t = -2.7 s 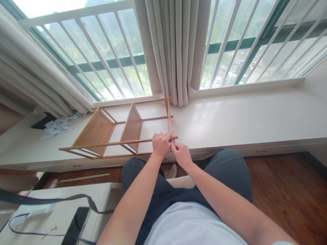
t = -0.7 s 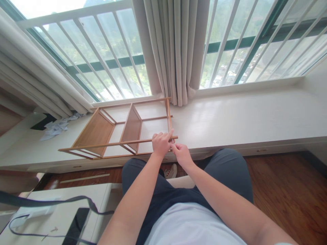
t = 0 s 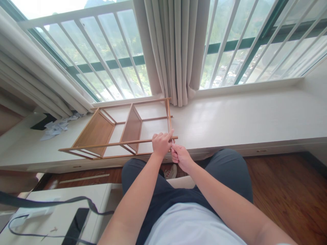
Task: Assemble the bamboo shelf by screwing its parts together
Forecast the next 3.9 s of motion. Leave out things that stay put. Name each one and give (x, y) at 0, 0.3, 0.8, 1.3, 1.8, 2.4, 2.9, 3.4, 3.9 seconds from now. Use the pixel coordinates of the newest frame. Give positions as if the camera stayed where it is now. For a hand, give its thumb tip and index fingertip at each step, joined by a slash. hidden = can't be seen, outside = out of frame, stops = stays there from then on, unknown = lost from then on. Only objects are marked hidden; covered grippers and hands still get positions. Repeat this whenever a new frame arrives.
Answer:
small metal hex key: (173, 142) (173, 143) (171, 150) (196, 144) (194, 147) (192, 142) (195, 140) (194, 141) (194, 144)
left hand: (171, 140)/(173, 131) (171, 140)/(173, 131) (171, 139)/(173, 130) (171, 139)/(171, 132) (170, 139)/(171, 131) (171, 147)/(169, 148) (172, 145)/(171, 147) (173, 146)/(173, 147) (174, 151)/(172, 149)
right hand: (171, 144)/(174, 152) (172, 144)/(174, 152) (171, 152)/(174, 160) (195, 145)/(195, 152) (193, 147)/(193, 152) (192, 144)/(192, 150) (194, 142)/(195, 147) (194, 142)/(194, 148) (193, 145)/(194, 150)

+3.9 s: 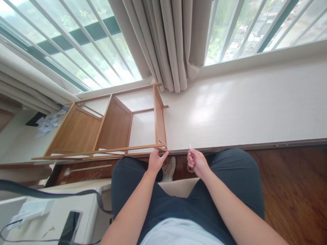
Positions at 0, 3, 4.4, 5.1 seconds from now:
small metal screw: hidden hidden (135, 182) (170, 163)

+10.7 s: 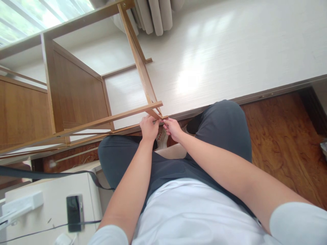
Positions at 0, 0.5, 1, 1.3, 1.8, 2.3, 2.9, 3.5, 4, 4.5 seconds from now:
left hand: (159, 120)/(160, 118) (158, 121)/(158, 119) (160, 125)/(160, 125) (164, 123)/(165, 124) (166, 121)/(167, 121) stops

